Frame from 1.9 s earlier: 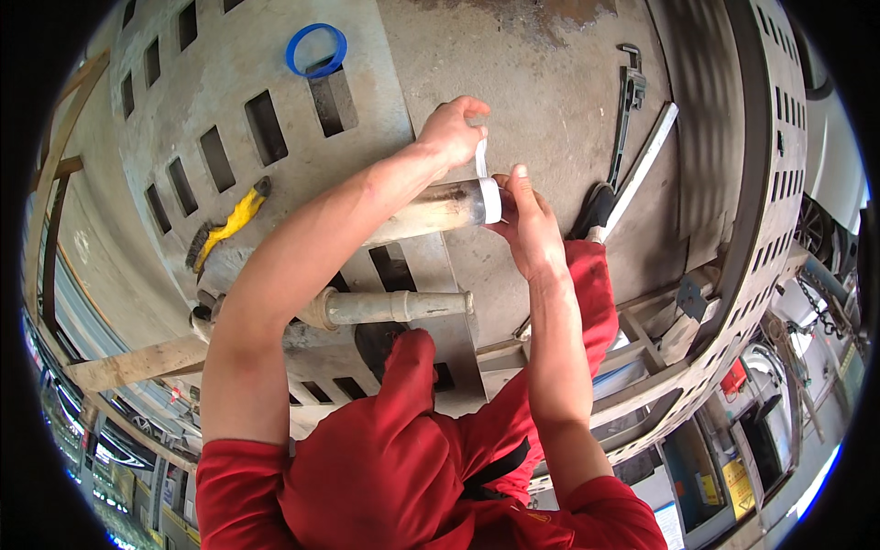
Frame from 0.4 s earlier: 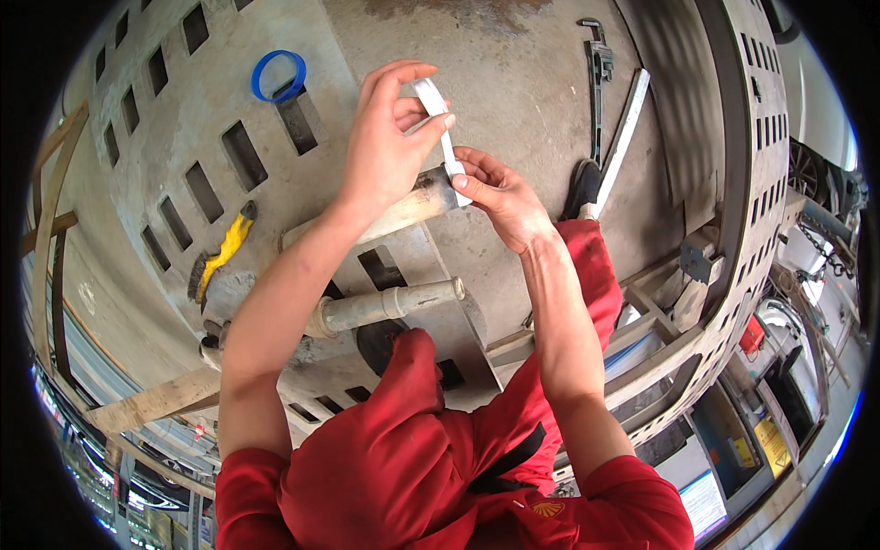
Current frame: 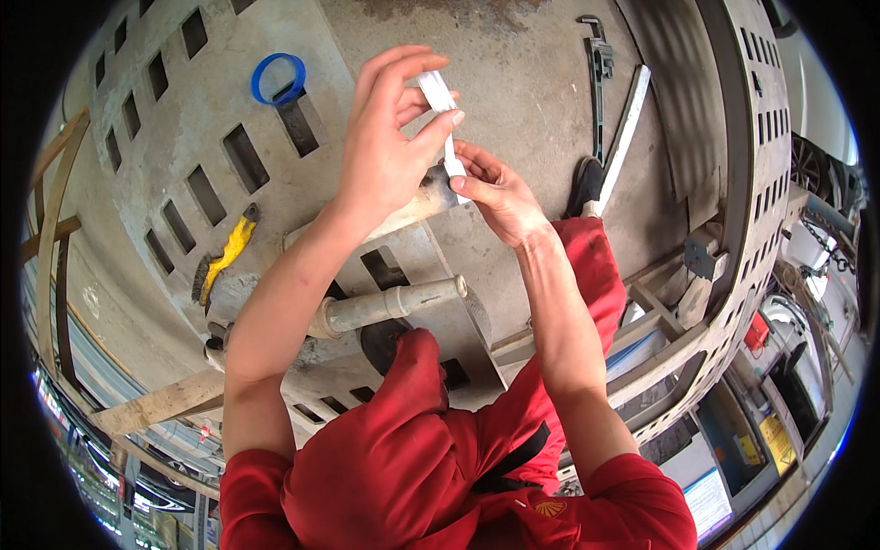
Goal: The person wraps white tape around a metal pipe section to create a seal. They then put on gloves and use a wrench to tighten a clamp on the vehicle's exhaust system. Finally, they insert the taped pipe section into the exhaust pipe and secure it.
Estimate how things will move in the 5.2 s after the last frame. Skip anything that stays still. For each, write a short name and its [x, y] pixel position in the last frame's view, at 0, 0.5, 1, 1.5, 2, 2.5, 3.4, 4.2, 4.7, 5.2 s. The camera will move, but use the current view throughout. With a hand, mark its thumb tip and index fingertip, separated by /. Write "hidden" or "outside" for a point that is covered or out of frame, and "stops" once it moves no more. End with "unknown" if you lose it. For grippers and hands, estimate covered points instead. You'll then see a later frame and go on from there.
roll of white sealing tape: [436, 92] [436, 120] [473, 217] [486, 246] [487, 255] [486, 255] [498, 254] [485, 251] [478, 249] [475, 237]
left hand: [452, 115]/[440, 61] [457, 149]/[442, 93] [484, 243]/[497, 230] [488, 276]/[504, 259] [486, 297]/[491, 272] [468, 203]/[478, 219] [475, 198]/[479, 206] [482, 210]/[496, 214] [452, 210]/[444, 205] [474, 190]/[446, 151]
right hand: [451, 183]/[447, 147] [451, 178]/[448, 141] [516, 197]/[496, 196] [502, 217]/[487, 227] [482, 248]/[495, 243] [487, 274]/[499, 245] [507, 227]/[495, 216] [486, 214]/[473, 202] [474, 213]/[470, 215] [468, 226]/[467, 214]

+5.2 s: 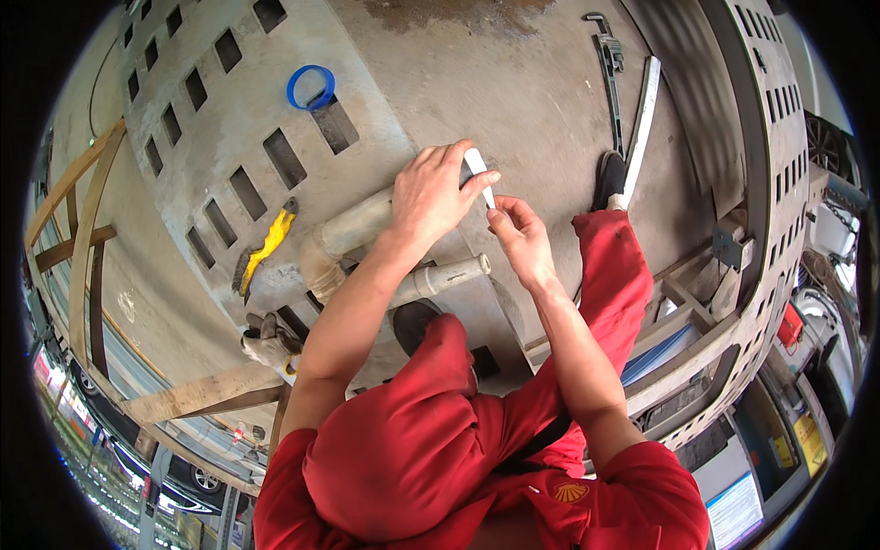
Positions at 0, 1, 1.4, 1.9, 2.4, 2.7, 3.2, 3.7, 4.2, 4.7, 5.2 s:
roll of white sealing tape: [498, 224] [502, 240] [497, 240] [493, 206] [484, 189] [478, 180] [458, 161] [451, 145] [449, 132] [440, 109] [436, 102]
left hand: [492, 177]/[465, 144] [489, 184]/[461, 146] [489, 187]/[460, 144] [475, 189]/[456, 145] [479, 186]/[455, 146] [455, 145]/[450, 146] [449, 127]/[439, 136] [455, 132]/[439, 123] [453, 118]/[448, 111] [448, 115]/[436, 93] [441, 106]/[425, 90]
right hand: [491, 213]/[490, 203] [499, 205]/[495, 206] [491, 208]/[488, 212] [474, 192]/[476, 195] [469, 188]/[483, 183] [463, 190]/[471, 184] [455, 183]/[451, 171] [450, 172]/[442, 153] [457, 163]/[438, 145] [480, 146]/[472, 155] [470, 163]/[466, 173]

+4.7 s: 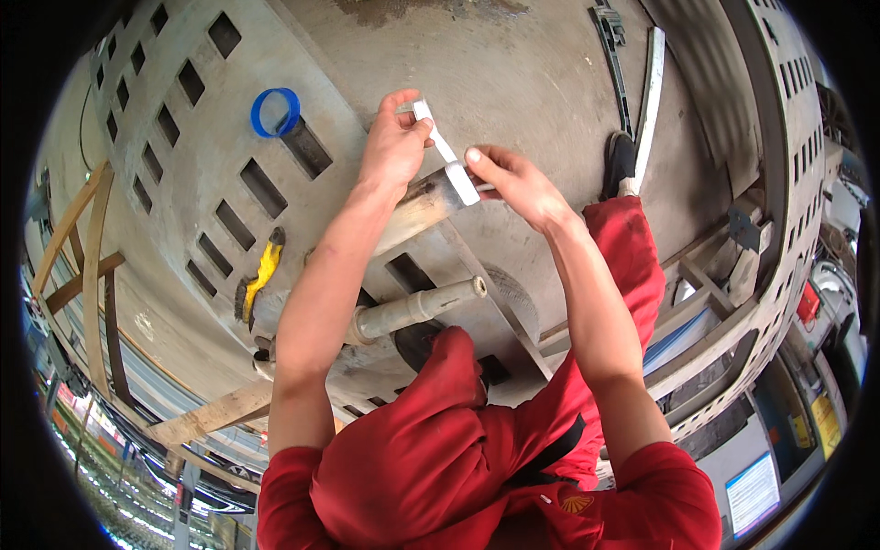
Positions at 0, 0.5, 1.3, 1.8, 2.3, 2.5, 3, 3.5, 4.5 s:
roll of white sealing tape: [422, 113] [416, 106] [407, 97] [422, 135] [447, 195] [464, 207] [488, 230] [497, 249] [498, 239]
left hand: [431, 119]/[417, 95] [423, 110]/[404, 93] [415, 109]/[391, 90] [434, 152]/[391, 128] [469, 221]/[419, 187] [483, 236]/[439, 202] [507, 268]/[468, 229] [508, 293]/[493, 258] [457, 207]/[454, 156]
right hand: [467, 154]/[463, 159] [458, 174]/[457, 182] [450, 170]/[447, 156] [451, 171]/[443, 154] [496, 171]/[479, 167] [480, 190]/[480, 188] [483, 204]/[493, 208] [489, 223]/[488, 218] [485, 218]/[482, 224]

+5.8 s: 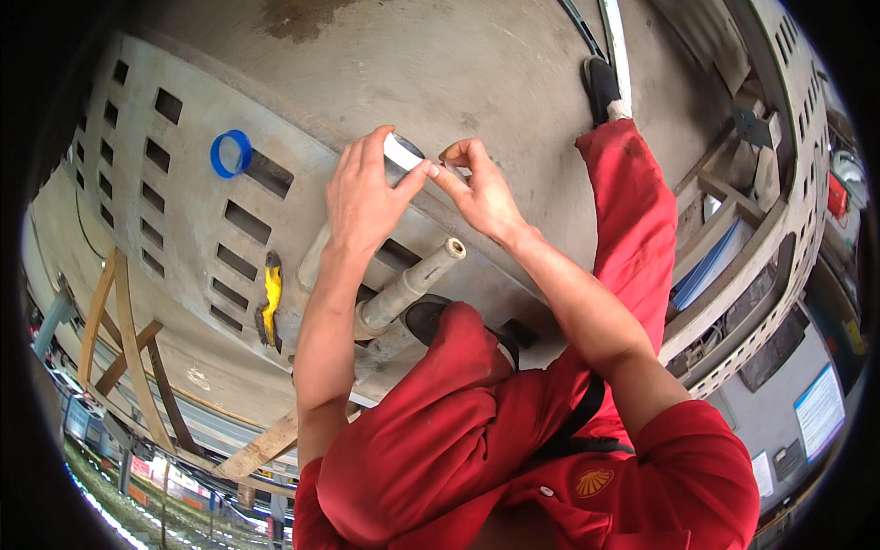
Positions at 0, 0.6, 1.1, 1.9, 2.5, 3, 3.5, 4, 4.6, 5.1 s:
roll of white sealing tape: [455, 172] [439, 158] [409, 141] [395, 114] [402, 118] [394, 114] [400, 116] [356, 86] [325, 90] [328, 109]
left hand: [423, 164]/[387, 128] [413, 157]/[384, 130] [390, 145]/[383, 133] [393, 107]/[383, 102] [400, 98]/[382, 88] [401, 97]/[382, 89] [399, 93]/[392, 82] [375, 84]/[363, 66] [348, 88]/[325, 70] [367, 122]/[340, 99]
right hand: [428, 171]/[449, 160] [428, 169]/[440, 166] [411, 164]/[414, 151] [419, 147]/[399, 129] [413, 131]/[405, 108] [414, 115]/[410, 136] [397, 143]/[402, 150] [392, 145]/[399, 153] [393, 146]/[396, 140] [394, 144]/[391, 133]

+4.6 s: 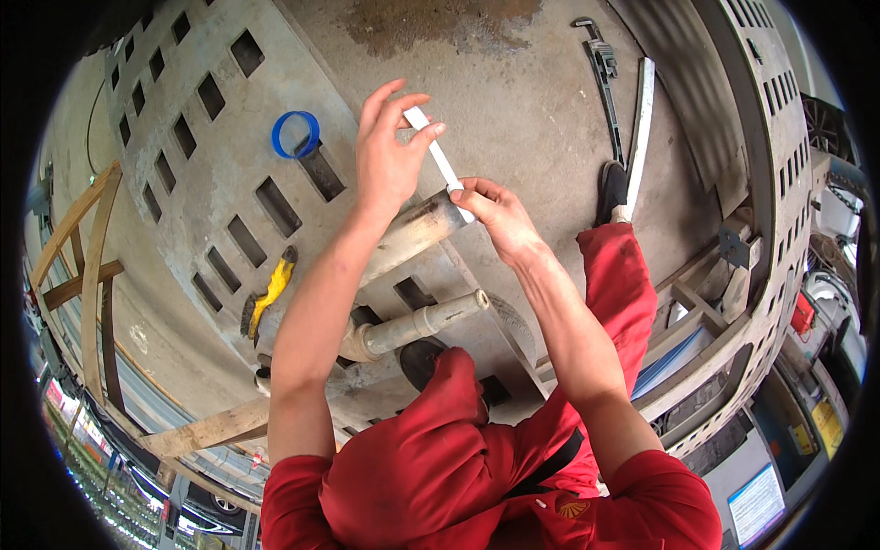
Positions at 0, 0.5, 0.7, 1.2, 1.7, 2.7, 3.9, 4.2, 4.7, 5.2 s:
roll of white sealing tape: [417, 120] [427, 141] [446, 170] [486, 227] [494, 254] [485, 247] [482, 237] [481, 235] [480, 241] [485, 247]
left hand: [438, 128]/[424, 101] [455, 167]/[443, 138] [472, 198]/[464, 173] [505, 261]/[499, 237] [489, 285]/[479, 254] [458, 231]/[467, 177] [476, 225]/[442, 183] [470, 226]/[439, 184] [459, 222]/[438, 184] [463, 217]/[442, 189]
right hand: [454, 194]/[449, 188] [455, 193]/[450, 181] [463, 207]/[467, 179] [511, 202]/[481, 226] [484, 217]/[471, 234] [480, 230]/[475, 241] [471, 223]/[465, 224] [469, 227]/[468, 223] [463, 238]/[481, 236] [470, 248]/[476, 249]

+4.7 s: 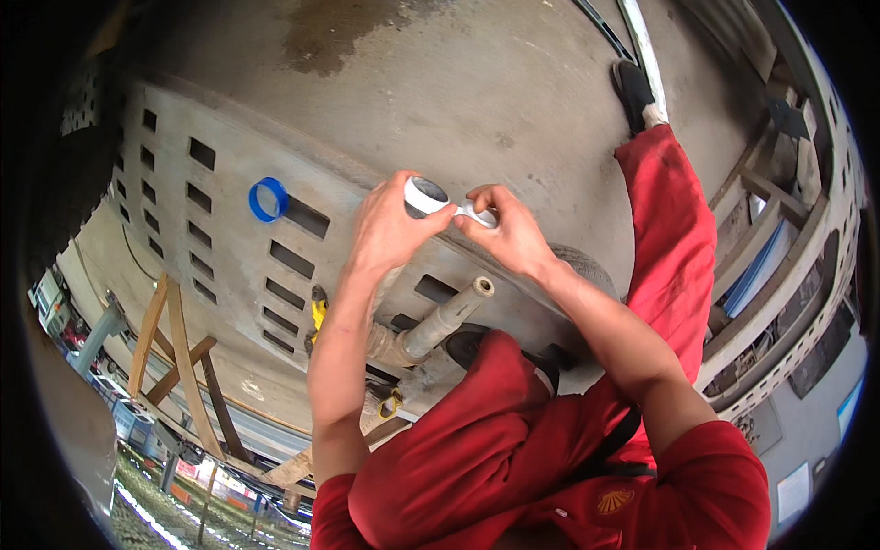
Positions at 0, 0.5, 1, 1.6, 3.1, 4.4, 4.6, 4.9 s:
roll of white sealing tape: [481, 216] [488, 220] [470, 199] [436, 175] [414, 168] [389, 148] [387, 148] [384, 136]
left hand: [446, 208]/[413, 179] [444, 204]/[416, 182] [449, 212]/[413, 183] [444, 208]/[416, 183] [414, 150]/[412, 147] [398, 141]/[373, 136] [398, 142]/[372, 136] [402, 135]/[369, 124]
right hand: [459, 222]/[482, 209] [469, 229]/[481, 225] [454, 213]/[466, 211] [442, 203]/[432, 184] [444, 184]/[425, 174] [415, 189]/[443, 191] stops

